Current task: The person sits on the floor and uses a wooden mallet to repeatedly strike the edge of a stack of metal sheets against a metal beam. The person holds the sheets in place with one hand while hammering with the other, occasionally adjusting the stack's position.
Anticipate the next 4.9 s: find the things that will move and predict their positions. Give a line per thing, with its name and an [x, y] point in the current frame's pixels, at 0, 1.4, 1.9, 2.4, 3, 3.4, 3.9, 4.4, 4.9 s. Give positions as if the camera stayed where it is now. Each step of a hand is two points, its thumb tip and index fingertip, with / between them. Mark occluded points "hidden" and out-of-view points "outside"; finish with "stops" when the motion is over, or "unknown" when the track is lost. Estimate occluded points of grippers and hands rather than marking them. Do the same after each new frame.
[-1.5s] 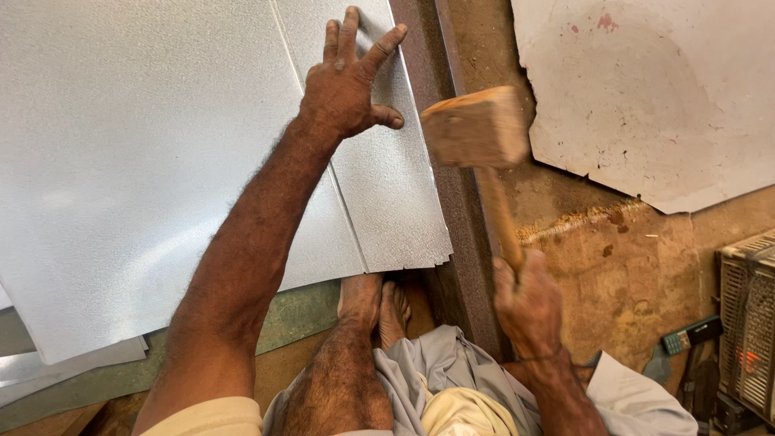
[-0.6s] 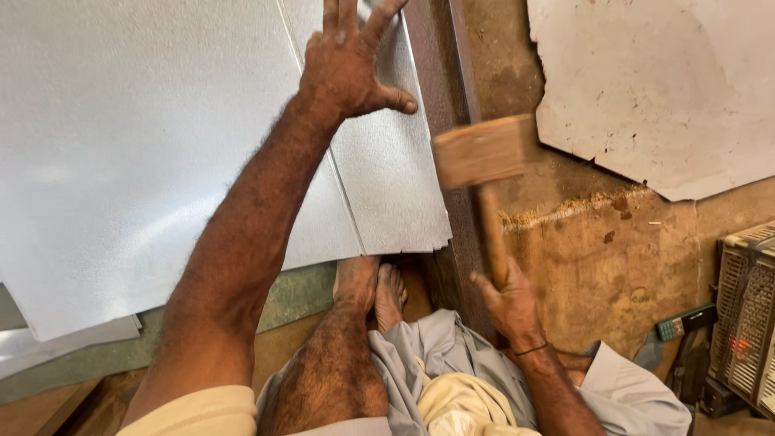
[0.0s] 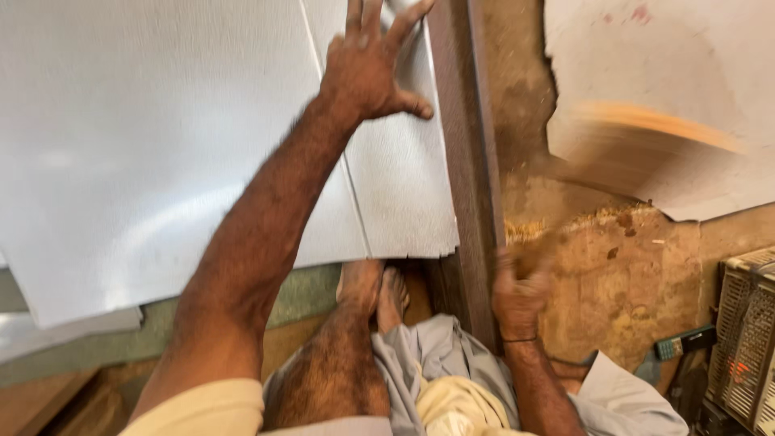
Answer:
wooden mallet: [612, 176] [595, 93] [573, 63] [490, 21] outside outside outside outside [539, 4]
large grooved galvanized metal sheet: [218, 127] [194, 125] [191, 137] [179, 132] [179, 136] [175, 132] [162, 131] [151, 135] [204, 96]
left hand: [430, 123]/[427, 10] [425, 120]/outside [432, 121]/outside [425, 122]/outside [427, 125]/outside [444, 89]/outside [427, 75]/outside [411, 91]/[364, 34] [283, 248]/[303, 255]
right hand: [511, 253]/[553, 235] [505, 197]/[528, 198] [501, 178]/[514, 182] [483, 161]/[501, 159] [471, 131]/[493, 125] [504, 121]/[525, 126] [460, 116]/[479, 110] [461, 91]/[501, 74] [443, 190]/[453, 184]

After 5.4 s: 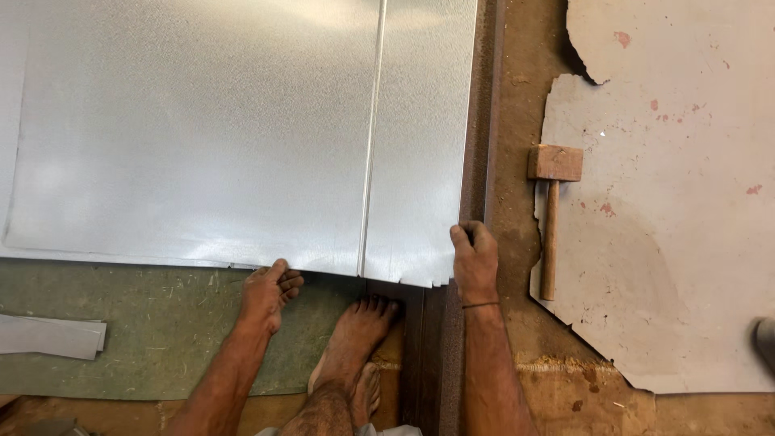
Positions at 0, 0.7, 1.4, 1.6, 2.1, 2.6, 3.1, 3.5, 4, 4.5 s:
wooden mallet: [553, 191] [553, 191] [553, 191] [553, 191] [532, 223] [496, 271] [560, 275] [573, 234] [626, 242] [558, 244]
large grooved galvanized metal sheet: [242, 127] [247, 132] [268, 138] [277, 143] [284, 183] [283, 202] [285, 198] [284, 193] [285, 189] [282, 194]
left hand: [283, 261]/[289, 268] [421, 272]/[427, 274] [422, 271]/[426, 276] [419, 270]/[425, 273] [427, 280]/[431, 281] stops
right hand: [455, 230]/[453, 229] [452, 220]/[451, 221] [451, 219]/[449, 220] [507, 218]/[519, 210] [511, 295]/[511, 306] [496, 365]/[489, 372] [515, 365]/[516, 367] [523, 328]/[520, 329] [513, 262]/[513, 262] [517, 332]/[511, 335]

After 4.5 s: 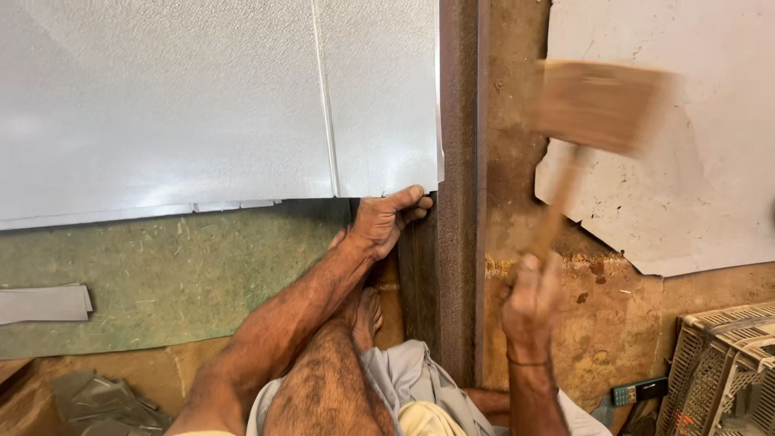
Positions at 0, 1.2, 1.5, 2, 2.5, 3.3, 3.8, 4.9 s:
wooden mallet: [584, 143] [688, 216] [668, 180] [494, 183] [538, 189] [495, 217] [493, 198] outside
large grooved galvanized metal sheet: [216, 97] [207, 102] [200, 115] [204, 117] [221, 111] [169, 121] [181, 126] [136, 20]
left hand: [412, 185]/[420, 188] [415, 191]/[420, 197] [418, 190]/[424, 194] [424, 184]/[430, 189] [430, 189]/[434, 196] [302, 197]/[313, 203] [310, 251]/[312, 263] outside
right hand: [519, 245]/[513, 244] [544, 217]/[536, 226] [517, 240]/[520, 252] [474, 264]/[483, 282] [472, 280]/[480, 293] [466, 291]/[473, 298] [468, 277]/[478, 284] outside

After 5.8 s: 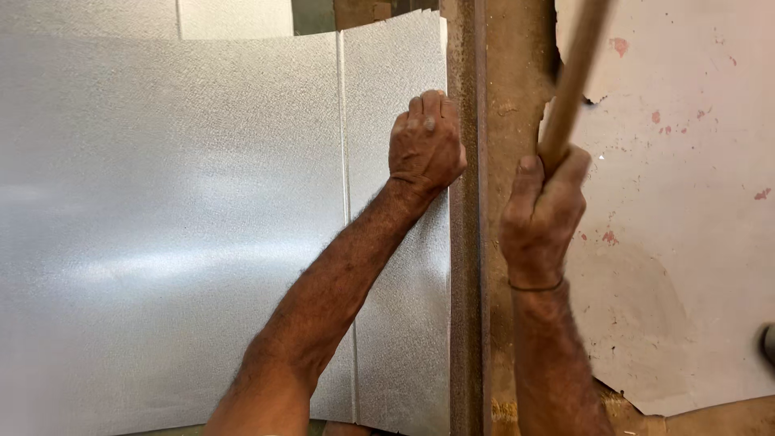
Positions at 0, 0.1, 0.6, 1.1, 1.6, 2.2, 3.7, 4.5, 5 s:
wooden mallet: [575, 73] [619, 75] [667, 91] [542, 73] [687, 202] [599, 73] [550, 56] [599, 131] [512, 175]
large grooved galvanized metal sheet: [218, 230] [216, 229] [236, 208] [253, 202] [258, 196] [255, 210] [239, 198] [253, 202] [264, 214]
left hand: [443, 134]/[442, 113] [443, 129]/[441, 110] [441, 78]/[427, 23] [441, 90]/[444, 22] [442, 81]/[436, 32] [439, 84]/[439, 26] [432, 80]/[439, 12] [444, 224]/[432, 130] [443, 226]/[430, 133]
right hand: [535, 154]/[540, 156] [526, 161]/[530, 163] [585, 196]/[584, 197] [522, 206]/[526, 210] [555, 256]/[557, 252] [554, 178]/[528, 189] [523, 140]/[498, 158] [559, 203]/[553, 208] [516, 279]/[526, 285]

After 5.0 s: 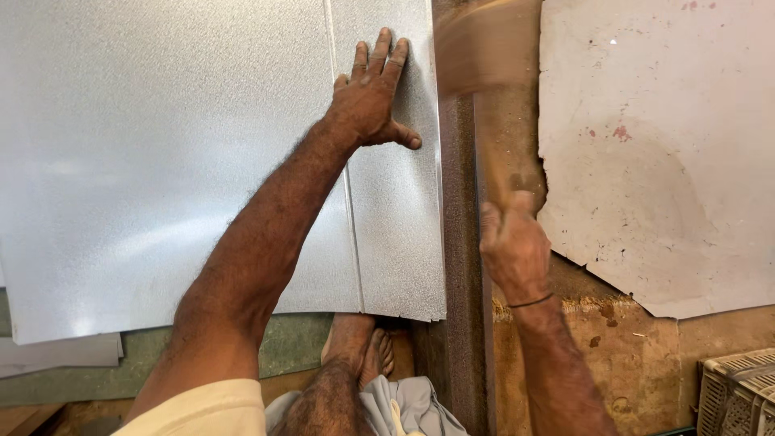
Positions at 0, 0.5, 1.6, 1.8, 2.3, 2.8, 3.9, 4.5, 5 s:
wooden mallet: [490, 85] [630, 159] [658, 208] [654, 119] [577, 14] outside [601, 20] [660, 126] [639, 175]
large grooved galvanized metal sheet: [218, 145] [226, 156] [216, 169] [216, 170] [210, 159] [203, 161] [220, 174] [242, 185] [237, 182]
left hand: [419, 154]/[400, 46] [418, 150]/[398, 44] [418, 158]/[401, 43] [420, 161]/[403, 44] [420, 154]/[403, 33] [415, 153]/[397, 38] [422, 157]/[404, 42] [429, 152]/[409, 44] [436, 205]/[398, 113]
right hand: [494, 205]/[508, 213] [539, 261]/[532, 258] [531, 274]/[509, 268] [545, 229]/[515, 236] [538, 137]/[526, 154] [505, 72]/[508, 89] [496, 145]/[503, 153] [523, 218]/[536, 225] [519, 249]/[533, 255]

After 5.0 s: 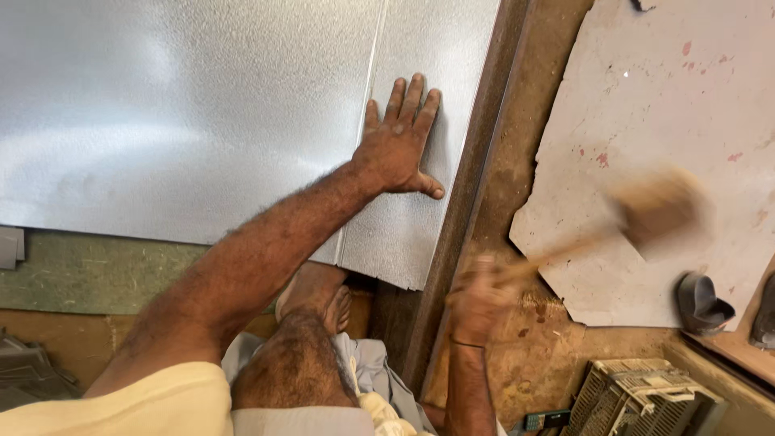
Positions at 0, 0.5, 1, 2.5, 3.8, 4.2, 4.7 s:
wooden mallet: [624, 226] [522, 237] [524, 278] hidden [471, 320] stops
large grooved galvanized metal sheet: [236, 115] [235, 128] [237, 143] [238, 52] [429, 20] [663, 115] [673, 164]
left hand: [439, 202]/[428, 100] [439, 199]/[427, 92] [436, 205]/[423, 98] [187, 231]/[182, 216] [525, 304]/[514, 253] [764, 389]/outside [554, 331]/[583, 291]
right hand: [501, 264]/[510, 272] [452, 306]/[461, 308] [446, 353]/[457, 357] [502, 228]/[525, 213] [466, 233]/[471, 210] [459, 253]/[481, 233] [497, 255]/[492, 253]

